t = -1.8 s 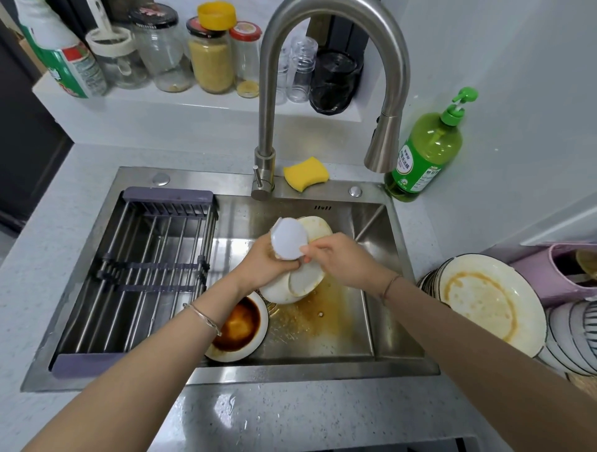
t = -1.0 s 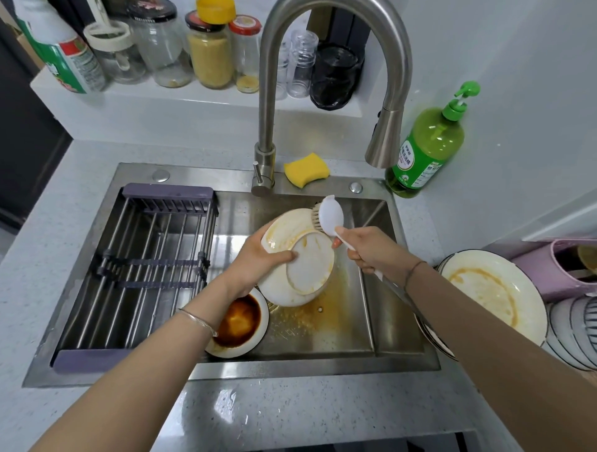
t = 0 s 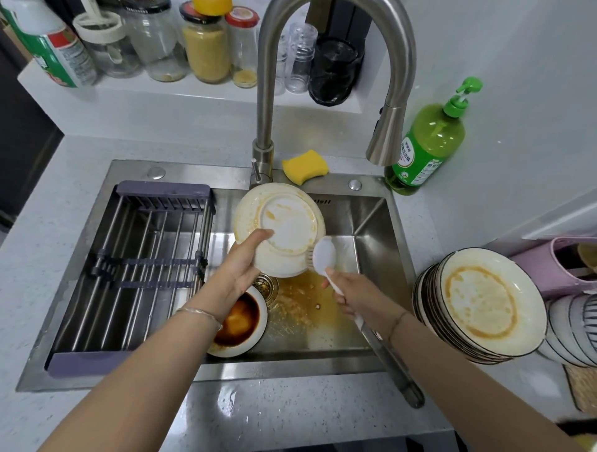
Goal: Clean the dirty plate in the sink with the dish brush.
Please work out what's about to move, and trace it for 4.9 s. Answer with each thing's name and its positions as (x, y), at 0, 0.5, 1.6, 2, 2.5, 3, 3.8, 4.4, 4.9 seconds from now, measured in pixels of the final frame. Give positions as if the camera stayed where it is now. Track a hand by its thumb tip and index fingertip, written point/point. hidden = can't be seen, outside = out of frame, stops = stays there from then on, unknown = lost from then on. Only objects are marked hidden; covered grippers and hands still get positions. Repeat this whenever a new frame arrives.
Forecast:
white plate with blue petal pattern: (280, 229) (295, 232) (295, 233) (301, 223) (302, 227) (301, 235) (316, 253) (316, 262) (310, 262)
white dish brush with long handle: (323, 256) (362, 236) (364, 222) (319, 260) (329, 251) (359, 232) (317, 255) (334, 238) (322, 258)
left hand: (273, 234)/(275, 228) (286, 232)/(289, 227) (281, 229)/(284, 228) (288, 223)/(294, 227) (291, 225)/(295, 228) (290, 230)/(293, 232) (294, 232)/(304, 245) (292, 238)/(303, 250) (290, 239)/(299, 252)
right hand: (328, 267)/(322, 289) (350, 252)/(340, 265) (368, 238)/(359, 255) (329, 273)/(324, 288) (341, 262)/(333, 276) (367, 246)/(357, 260) (330, 262)/(337, 283) (342, 242)/(348, 264) (334, 260)/(343, 282)

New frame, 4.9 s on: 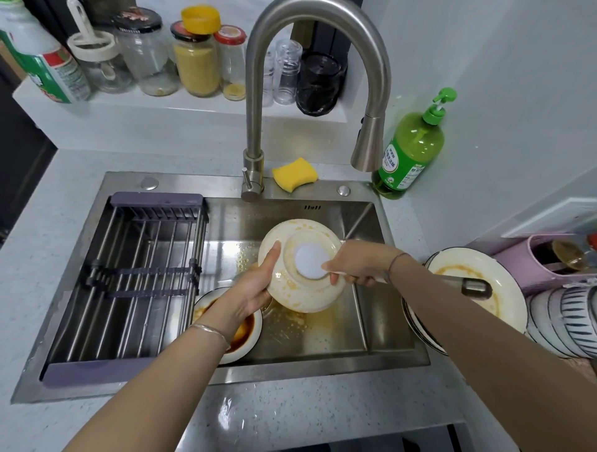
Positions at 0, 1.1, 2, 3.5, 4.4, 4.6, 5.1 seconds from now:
white plate with blue petal pattern: (301, 266) (311, 280) (338, 266) (484, 297) (466, 287) stops
white dish brush with long handle: (312, 261) (373, 231) (418, 232) (536, 302) (268, 266) (258, 278) (255, 280)
sauce-stained white dish with dark rim: (238, 331) (238, 331) (238, 331) (238, 331) (238, 331) (238, 331) (229, 321)
left hand: (281, 244)/(291, 256) (281, 251)/(301, 263) (298, 257)/(316, 257) (451, 254)/(428, 248) (214, 277)/(212, 272) (212, 280)/(207, 273) (207, 280)/(207, 275)
right hand: (324, 262)/(333, 283) (358, 257)/(360, 262) (396, 237)/(380, 255) (508, 315)/(507, 312) (265, 298)/(270, 296) (254, 305)/(260, 302) (256, 300)/(260, 305)

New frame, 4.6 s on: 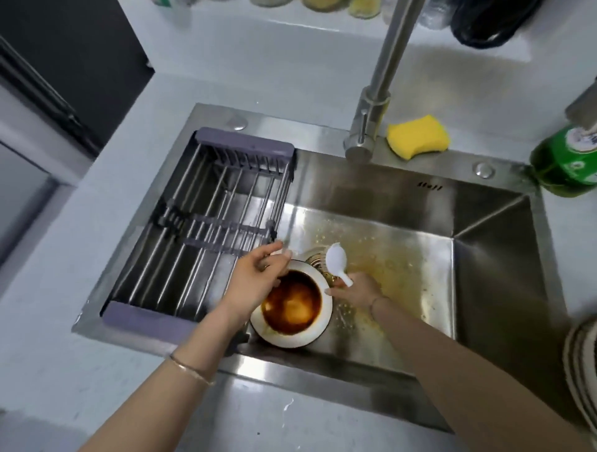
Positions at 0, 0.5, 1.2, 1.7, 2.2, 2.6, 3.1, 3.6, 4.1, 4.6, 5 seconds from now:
white dish brush with long handle: (336, 259) (331, 261) (450, 208) (433, 197) (434, 222) (409, 264) (409, 256) (396, 268) (369, 235) (399, 199) (368, 210)
sauce-stained white dish with dark rim: (291, 304) (296, 302) (385, 257) (385, 262) (365, 257) (378, 248) (386, 254) (387, 251) (409, 252) (420, 248) (415, 245)
left hand: (288, 252)/(283, 241) (282, 250)/(282, 243) (354, 271)/(369, 286) (358, 289)/(376, 291) (310, 247)/(322, 251) (317, 217)/(334, 215) (323, 221)/(347, 219) (330, 213)/(347, 216) (342, 215)/(354, 219) (347, 217)/(369, 223) (341, 214)/(366, 219)
right hand: (326, 290)/(333, 288) (327, 284)/(331, 291) (427, 250)/(434, 263) (396, 239)/(414, 244) (428, 240)/(434, 273) (432, 266)/(445, 286) (425, 257)/(445, 283) (415, 267)/(437, 288) (387, 245)/(401, 269) (389, 218)/(388, 234) (373, 227)/(378, 248)

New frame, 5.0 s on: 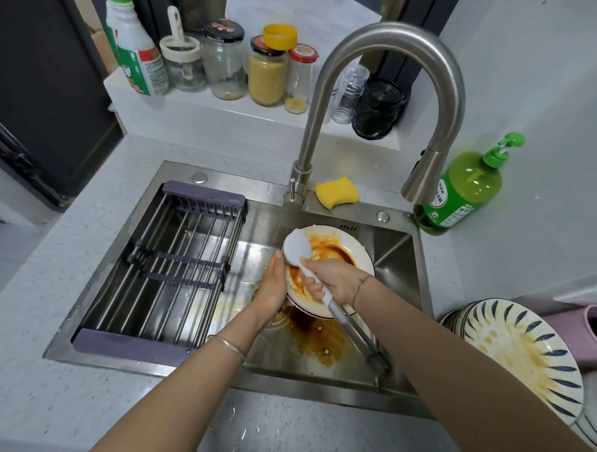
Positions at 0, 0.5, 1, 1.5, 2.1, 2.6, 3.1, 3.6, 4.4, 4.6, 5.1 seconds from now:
white dish brush with long handle: (297, 248) (296, 247) (293, 276) (302, 291) (349, 280) (340, 296) (316, 295) (302, 272) (296, 294) (296, 282) (316, 254)
sauce-stained white dish with dark rim: (327, 271) (325, 272) (324, 262) (325, 270) (318, 281) (320, 279) (329, 281) (330, 280) (326, 279) (328, 288) (329, 289)
left hand: (279, 251)/(297, 254) (275, 247)/(294, 253) (277, 236)/(283, 241) (281, 238)/(283, 236) (279, 240)/(291, 245) (280, 245)/(298, 249) (287, 250)/(302, 253) (282, 257)/(302, 266) (277, 260)/(303, 272) (282, 257)/(303, 276) (288, 251)/(304, 257)
right hand: (301, 260)/(303, 274) (300, 257)/(305, 278) (305, 279)/(314, 302) (315, 295)/(328, 316) (359, 283)/(376, 300) (351, 297)/(369, 312) (328, 299)/(342, 319) (308, 280)/(314, 302) (305, 296)/(322, 316) (305, 286)/(317, 308) (322, 261)/(328, 281)

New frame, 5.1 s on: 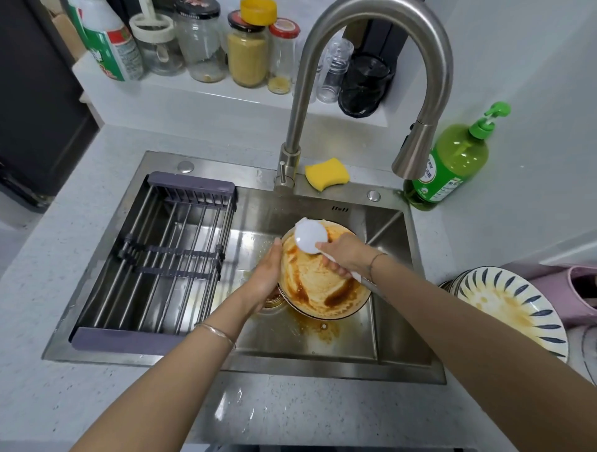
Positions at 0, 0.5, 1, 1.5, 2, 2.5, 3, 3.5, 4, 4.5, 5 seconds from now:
white dish brush with long handle: (311, 236) (298, 256) (315, 256) (372, 236) (381, 252) (355, 239) (318, 245) (314, 239) (326, 230) (353, 252) (365, 253)
sauce-stained white dish with dark rim: (326, 269) (324, 261) (320, 271) (311, 259) (318, 262) (307, 266) (305, 268) (301, 269) (303, 269) (304, 256) (303, 253)
left hand: (282, 235)/(299, 240) (278, 228)/(293, 238) (279, 236)/(295, 243) (265, 234)/(286, 247) (328, 312)/(342, 269) (310, 272)/(307, 231) (311, 273)/(314, 235) (309, 274)/(312, 242) (306, 272)/(314, 235) (303, 258)/(302, 225) (296, 248)/(290, 227)
right hand: (317, 243)/(324, 262) (305, 260)/(315, 282) (322, 263)/(330, 283) (347, 248)/(353, 264) (342, 257)/(348, 273) (360, 255)/(353, 265) (331, 250)/(329, 266) (325, 245)/(326, 262) (338, 237)/(335, 255) (356, 261)/(347, 276) (361, 264)/(346, 275)

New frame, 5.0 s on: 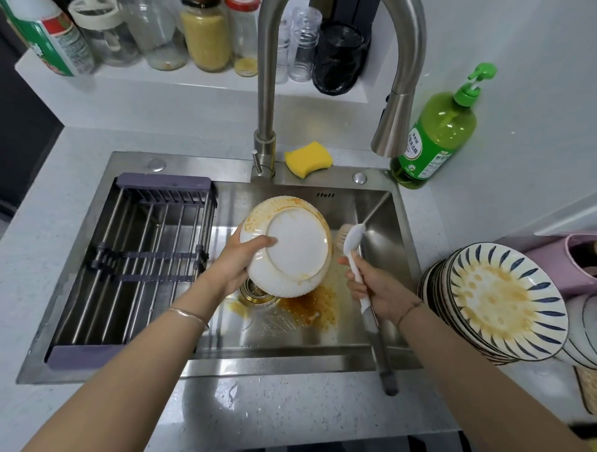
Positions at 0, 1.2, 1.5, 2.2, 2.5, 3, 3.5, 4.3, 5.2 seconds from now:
white dish brush with long handle: (352, 240) (359, 202) (343, 213) (343, 211) (351, 215) (345, 219) (351, 226) (344, 265) (323, 252)
sauce-stained white dish with dark rim: (285, 246) (292, 245) (292, 246) (293, 248) (296, 249) (295, 253) (294, 252) (306, 244) (323, 266)
left hand: (277, 242)/(270, 219) (302, 252)/(294, 229) (297, 254)/(290, 227) (295, 252)/(291, 224) (293, 250)/(286, 222) (284, 246)/(281, 226) (273, 240)/(274, 231) (291, 241)/(292, 244) (303, 242)/(307, 244)
right hand: (348, 252)/(334, 265) (363, 214)/(359, 237) (353, 227)/(346, 240) (345, 226)/(342, 242) (352, 230)/(348, 245) (352, 235)/(348, 252) (355, 240)/(350, 257) (348, 280)/(344, 295) (338, 261)/(337, 276)

